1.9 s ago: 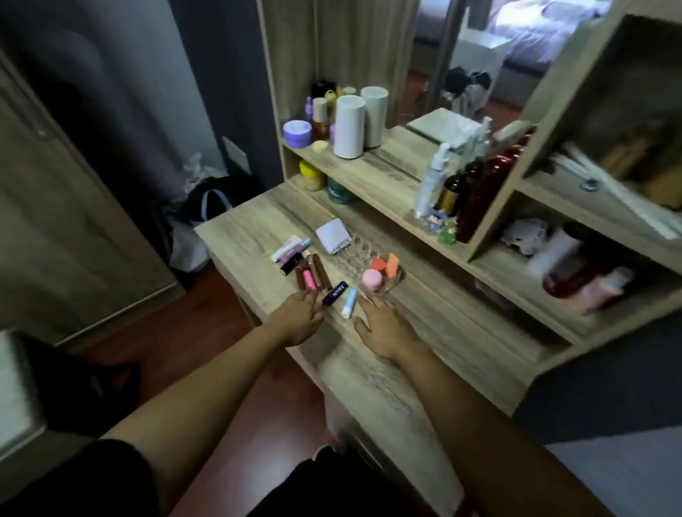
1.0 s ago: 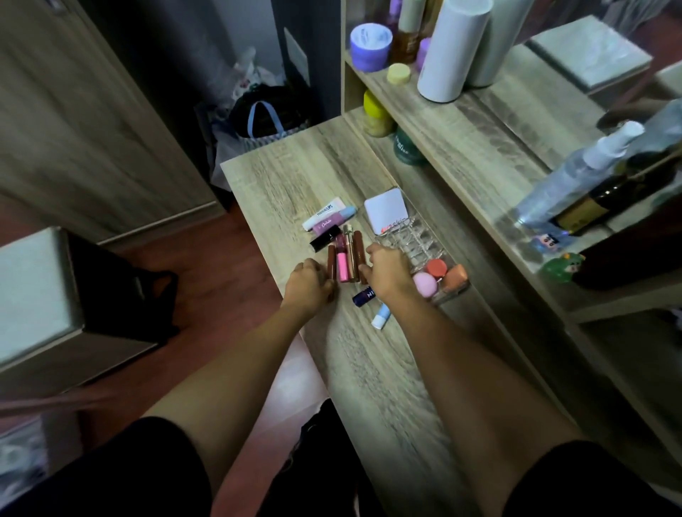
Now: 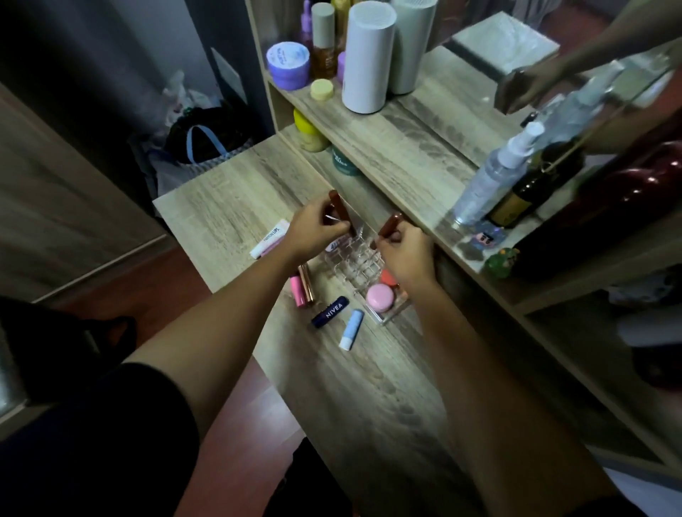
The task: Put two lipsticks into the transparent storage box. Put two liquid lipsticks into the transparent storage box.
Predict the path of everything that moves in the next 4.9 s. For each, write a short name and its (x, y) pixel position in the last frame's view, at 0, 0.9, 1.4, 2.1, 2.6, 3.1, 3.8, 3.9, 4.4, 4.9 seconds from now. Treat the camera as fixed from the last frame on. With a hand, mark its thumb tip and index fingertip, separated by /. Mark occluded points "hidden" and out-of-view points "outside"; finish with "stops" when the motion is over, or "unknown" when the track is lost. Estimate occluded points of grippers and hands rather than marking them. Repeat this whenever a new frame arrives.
slim brown lipstick: (340, 209) (363, 218) (362, 221) stops
slim brown lipstick: (389, 227) (381, 234) (377, 235) stops
pink liquid lipstick with blue cap: (284, 242) (284, 242) (284, 242) (284, 242) (284, 242) (290, 240) (285, 228) (295, 222) (333, 229) (346, 233)
gold liquid lipstick with clear cap: (307, 284) (307, 284) (307, 284) (307, 284) (302, 266) (306, 268) (323, 264) (344, 265) (400, 253) (394, 252)
left hand: (347, 227)/(347, 211) (359, 232)/(361, 220) (354, 232)/(360, 212) (276, 277)/(278, 273) (270, 249)/(264, 237) (283, 250)/(271, 251) (278, 235)/(276, 249) (285, 231)/(285, 238) (335, 229)/(335, 220) (349, 244)/(346, 232)
right hand: (378, 241)/(382, 237) (373, 242)/(379, 239) (372, 247)/(383, 246) (320, 281)/(317, 274) (309, 276)/(313, 274) (309, 283)/(315, 278) (316, 288)/(328, 267) (324, 284)/(340, 261) (391, 257)/(398, 253) (382, 259)/(388, 255)

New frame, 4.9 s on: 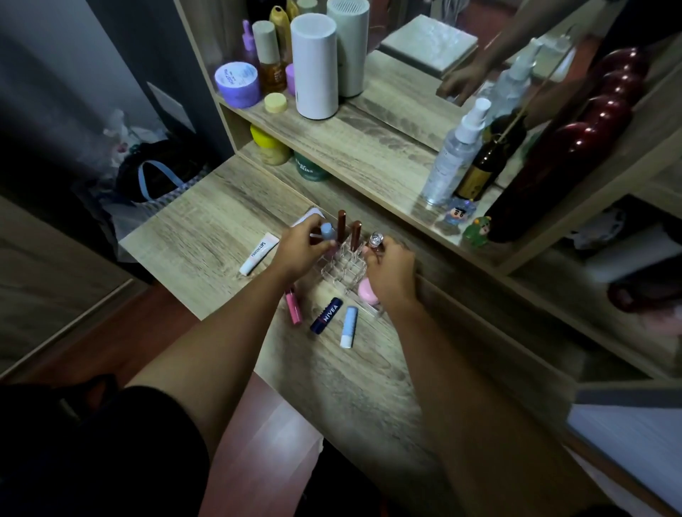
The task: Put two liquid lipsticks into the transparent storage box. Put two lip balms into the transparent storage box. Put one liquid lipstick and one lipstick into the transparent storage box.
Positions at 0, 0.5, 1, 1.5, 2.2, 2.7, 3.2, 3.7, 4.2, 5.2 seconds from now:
navy Nivea lip balm: (326, 316) (326, 316) (326, 316) (329, 315) (324, 259) (337, 250) (343, 255) stops
light blue lip balm: (348, 326) (348, 326) (348, 326) (350, 323) (361, 277) (366, 257) (359, 262) stops
hot pink liquid lipstick: (292, 305) (292, 305) (292, 305) (292, 305) (292, 305) (292, 305) (292, 305) (292, 305) (292, 305) (297, 292)
left hand: (332, 245)/(327, 234) (334, 246)/(330, 237) (322, 249)/(313, 227) (332, 314)/(325, 308) (322, 263)/(319, 252) (337, 256)/(338, 239) (338, 256)/(339, 244) (337, 254)/(340, 244) (266, 278)/(264, 276) (279, 287)/(275, 276)
right hand: (367, 252)/(372, 248) (364, 249)/(371, 237) (366, 254)/(378, 237) (344, 325)/(359, 320) (350, 286)/(364, 272) (359, 266)/(368, 246) (356, 270)/(362, 251) (350, 269)/(363, 254) (301, 298)/(307, 292) (301, 307)/(305, 294)

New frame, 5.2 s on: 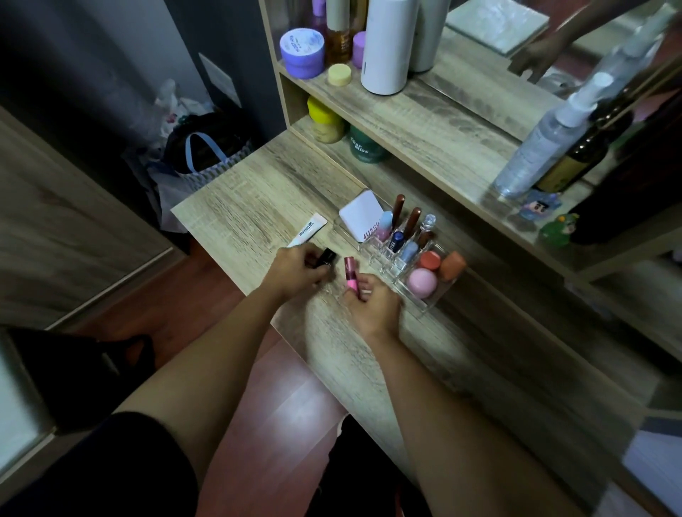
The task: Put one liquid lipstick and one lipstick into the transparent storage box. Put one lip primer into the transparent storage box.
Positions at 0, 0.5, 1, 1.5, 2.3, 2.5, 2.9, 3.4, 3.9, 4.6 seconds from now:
black lipstick: (324, 259) (356, 229) (367, 240) stops
hot pink liquid lipstick: (351, 276) (402, 258) (403, 260) (397, 261) stops
white lip primer tube: (308, 230) (308, 230) (308, 230) (308, 230) (308, 230) (317, 226) (312, 230) (338, 219) (369, 232) (378, 249)
left hand: (325, 270)/(321, 258) (357, 236)/(349, 223) (372, 252)/(368, 237) (374, 252)/(369, 237) (351, 244)/(349, 229) (308, 233)/(303, 222) (300, 246)/(297, 237) (353, 236)/(339, 205) (377, 237)/(368, 215) (381, 249)/(382, 240)
right hand: (347, 292)/(351, 279) (391, 261)/(401, 253) (396, 268)/(405, 252) (389, 268)/(397, 253) (393, 276)/(403, 263) (364, 298)/(373, 281) (347, 319)/(358, 287) stops

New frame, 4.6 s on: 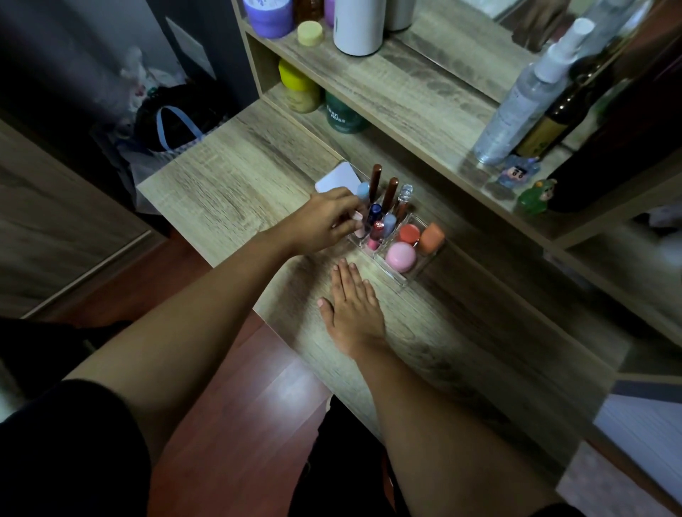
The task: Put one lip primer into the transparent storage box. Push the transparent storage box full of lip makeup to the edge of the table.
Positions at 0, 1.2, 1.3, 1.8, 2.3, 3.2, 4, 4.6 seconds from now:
transparent storage box: (379, 227) (379, 227) (379, 227) (379, 227) (378, 225) (418, 270) (499, 327) (519, 329)
left hand: (357, 222)/(359, 213) (315, 197)/(319, 189) (305, 198)/(306, 187) (309, 215)/(302, 194) (307, 219)/(319, 191) (340, 263)/(352, 232) (414, 314)/(425, 277) (429, 318)/(441, 277)
right hand: (324, 296)/(338, 263) (330, 292)/(348, 272) (340, 287)/(363, 275) (371, 269)/(435, 268) (384, 266)/(438, 260) (438, 319)/(473, 296) (516, 377)/(553, 357) (536, 375)/(580, 354)

